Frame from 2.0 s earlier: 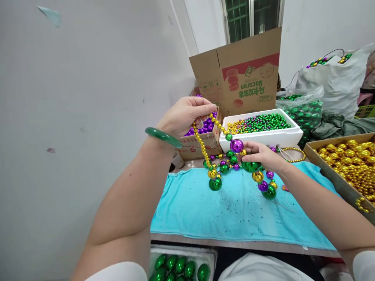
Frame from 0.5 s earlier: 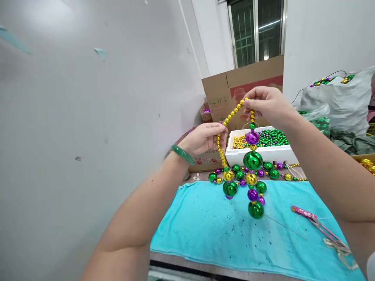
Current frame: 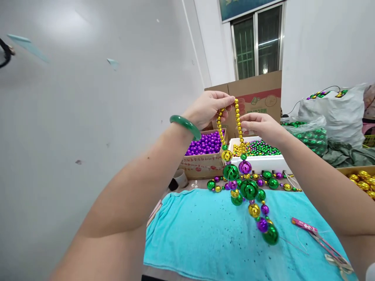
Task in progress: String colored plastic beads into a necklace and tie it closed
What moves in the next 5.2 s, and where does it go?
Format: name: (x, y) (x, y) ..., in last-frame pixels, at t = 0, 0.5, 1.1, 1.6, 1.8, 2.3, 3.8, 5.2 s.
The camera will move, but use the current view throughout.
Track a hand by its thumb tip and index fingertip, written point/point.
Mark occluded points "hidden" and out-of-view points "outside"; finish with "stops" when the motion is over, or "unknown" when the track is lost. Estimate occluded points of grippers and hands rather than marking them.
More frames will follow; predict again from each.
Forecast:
green, gold and purple bead necklace: (243, 176) (235, 129) (231, 166) (221, 198) (217, 206) (231, 193) (245, 209) (248, 214)
small scissors: (331, 254) (331, 254) (331, 254) (331, 254) (331, 254) (331, 254) hidden (327, 243)
left hand: (238, 98)/(233, 105) outside (225, 38)/(224, 45) (215, 112)/(213, 112) (215, 112)/(209, 116) (219, 139)/(215, 143) (246, 203)/(247, 200) (256, 204)/(254, 207)
right hand: (240, 125)/(238, 123) (246, 94)/(236, 107) (231, 115)/(231, 110) (238, 112)/(241, 115) (234, 113)/(238, 116) (238, 176)/(240, 173) (250, 197)/(252, 199) (327, 243)/(335, 245)

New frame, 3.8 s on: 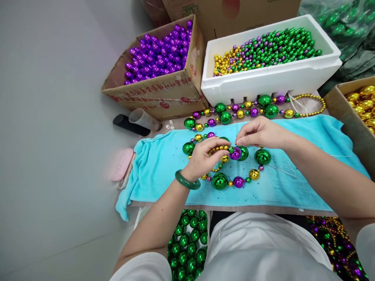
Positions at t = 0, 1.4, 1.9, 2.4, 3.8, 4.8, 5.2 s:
green, gold and purple bead necklace: (229, 160) (233, 161) (236, 161) (229, 163) (228, 162) (226, 156) (228, 153)
small scissors: hidden (312, 167) (299, 163) (260, 160) hidden (310, 141) (310, 141)
pink lighter: (298, 155) (298, 155) (298, 155) (298, 155) (298, 155) (298, 155) (293, 148)
left hand: (230, 151)/(232, 146) (245, 147)/(241, 150) (254, 147)/(250, 150) (252, 148)/(252, 150) (245, 142)/(245, 145) (250, 155)/(248, 139) (250, 152)/(246, 135)
right hand: (236, 144)/(239, 146) (313, 168)/(320, 168) (293, 163)/(286, 155) (255, 161)/(253, 160) (269, 159)/(270, 146) (265, 150)/(262, 148) (292, 151)/(292, 148)

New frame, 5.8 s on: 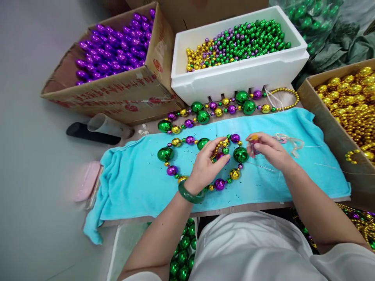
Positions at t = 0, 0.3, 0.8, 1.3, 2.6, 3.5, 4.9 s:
pink lighter: (254, 144) (243, 146) (240, 147) (240, 145) (247, 146) (271, 148) (271, 148)
left hand: (228, 155)/(226, 138) (230, 157)/(227, 139) (234, 158)/(233, 140) (234, 159)/(232, 140) (234, 159)/(233, 139) (228, 158)/(226, 147) unknown
right hand: (256, 144)/(248, 142) (242, 137)/(238, 153) (236, 140)/(236, 151) (235, 140)/(239, 152) (240, 142)/(244, 151) (247, 151)/(249, 133) unknown

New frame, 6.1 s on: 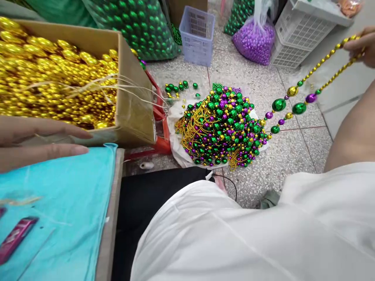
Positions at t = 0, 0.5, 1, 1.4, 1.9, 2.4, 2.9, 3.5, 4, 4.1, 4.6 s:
long thin needle: (36, 254) (36, 254) (36, 254) (36, 254) (36, 254) outside outside outside outside outside outside
thin white thread: hidden hidden hidden (59, 232) (68, 224) (41, 249) hidden outside outside outside outside

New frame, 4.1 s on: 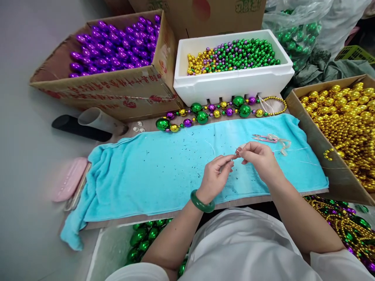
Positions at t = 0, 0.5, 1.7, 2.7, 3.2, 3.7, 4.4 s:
long thin needle: (234, 155) (236, 157) (237, 157) (236, 157) (247, 129) (268, 74) (215, 128)
thin white thread: (239, 153) (240, 154) (242, 153) (248, 150) (344, 113) (363, 81) (266, 110)
left hand: (233, 163)/(238, 157) (234, 164)/(239, 158) (235, 165)/(240, 159) (233, 161)/(239, 157) (251, 129)/(253, 121) (287, 35)/(293, 43) (233, 91)/(233, 97)
right hand: (240, 153)/(242, 157) (240, 153)/(242, 156) (243, 154)/(244, 157) (258, 136)/(256, 139) outside unknown

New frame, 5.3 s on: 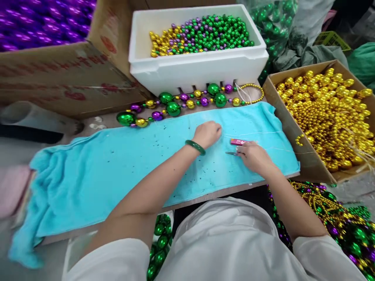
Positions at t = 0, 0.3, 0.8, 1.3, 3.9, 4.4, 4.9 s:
left hand: (220, 130)/(219, 133) (229, 140)/(231, 135) (166, 137)/(170, 135) (167, 136)/(169, 136) unknown
right hand: (241, 153)/(238, 154) (247, 147)/(246, 146) (239, 158)/(238, 156) (234, 158)/(233, 156) (300, 94)/(294, 94) (268, 89)/(270, 83) (281, 71)/(275, 71)

